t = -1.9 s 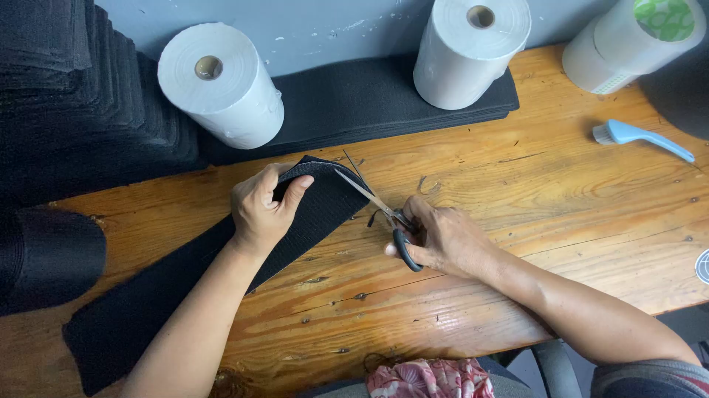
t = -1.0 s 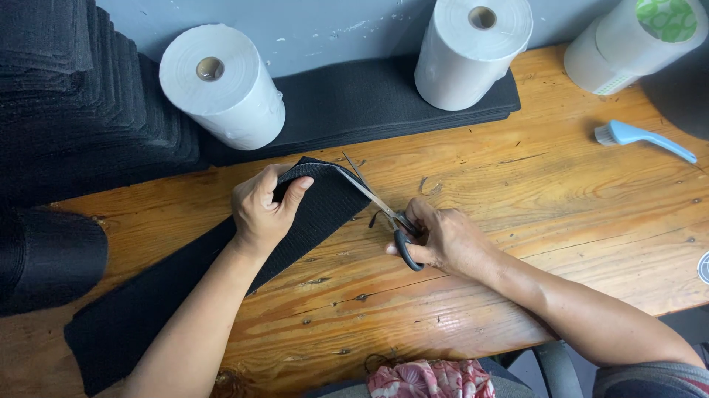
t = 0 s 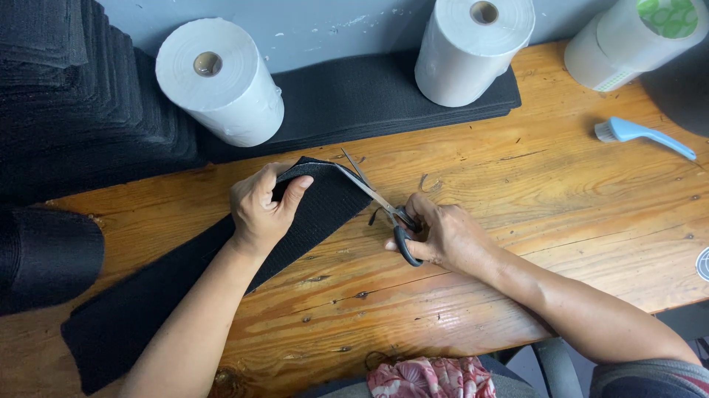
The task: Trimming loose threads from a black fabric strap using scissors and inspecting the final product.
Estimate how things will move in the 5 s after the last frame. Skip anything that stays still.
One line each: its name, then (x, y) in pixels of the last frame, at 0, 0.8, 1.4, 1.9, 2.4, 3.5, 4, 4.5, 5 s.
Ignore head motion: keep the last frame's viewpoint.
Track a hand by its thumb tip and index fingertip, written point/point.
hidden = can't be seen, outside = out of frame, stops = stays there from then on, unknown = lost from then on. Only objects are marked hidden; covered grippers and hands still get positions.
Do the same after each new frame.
left hand: (307, 172)/(295, 176) (310, 174)/(297, 180) (315, 177)/(300, 184) (317, 179)/(304, 183) (315, 180)/(302, 184) (327, 188)/(314, 189) (327, 187)/(314, 188) (331, 193)/(316, 193) (331, 191)/(316, 194)

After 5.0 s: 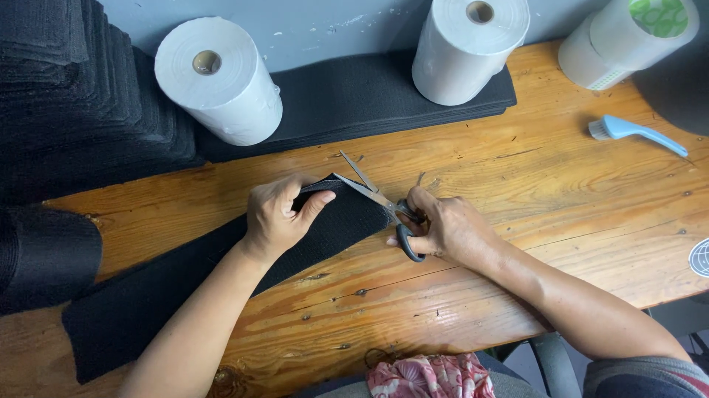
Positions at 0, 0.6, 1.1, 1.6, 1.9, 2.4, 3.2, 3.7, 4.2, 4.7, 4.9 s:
left hand: (330, 189)/(316, 192) (335, 191)/(315, 194) (337, 193)/(318, 194) (337, 194)/(316, 195) (339, 197)/(318, 200) (341, 196)/(320, 199) (344, 201)/(325, 198) (345, 201)/(328, 195) (345, 204)/(330, 198) stops

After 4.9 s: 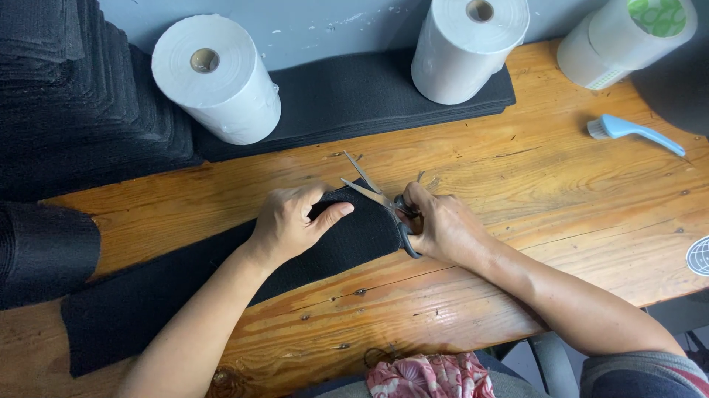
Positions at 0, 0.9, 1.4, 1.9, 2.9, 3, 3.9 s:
left hand: (346, 204)/(331, 200) (346, 207)/(332, 201) (346, 208)/(331, 200) (349, 210)/(334, 202) (353, 213)/(333, 210) (353, 212)/(330, 213) (358, 214)/(339, 214)

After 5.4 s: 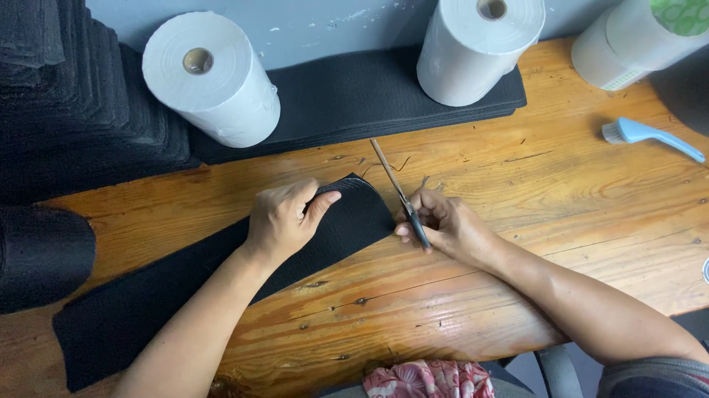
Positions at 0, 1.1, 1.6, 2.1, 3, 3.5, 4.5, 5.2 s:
black-handled scissors: (404, 201) (404, 191) (409, 180) (415, 180) (407, 176) (403, 192) (401, 192) (409, 182)
black fabric strap: (204, 277) (210, 259) (211, 257) (203, 260) (205, 275) (205, 276) (211, 270) (212, 275)
left hand: (335, 193)/(311, 205) (335, 187)/(305, 207) (331, 185)/(302, 206) (325, 182)/(300, 203) (332, 186)/(302, 206) (337, 188)/(308, 206) stops
right hand: (397, 232)/(407, 222) (399, 223)/(406, 210) (412, 204)/(410, 197) (407, 215)/(412, 209) (398, 210)/(399, 201) (392, 216)/(397, 201) (387, 216)/(398, 204) (393, 220)/(401, 204)

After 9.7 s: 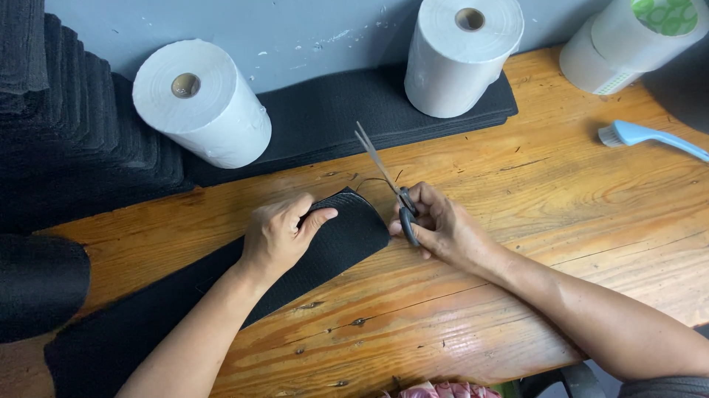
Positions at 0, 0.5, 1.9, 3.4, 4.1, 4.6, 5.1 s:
black-handled scissors: (399, 196) (404, 207) (395, 223) stops
right hand: (391, 228)/(400, 216) (398, 240)/(409, 234) (400, 260)/(421, 238) (394, 262)/(411, 237) stops

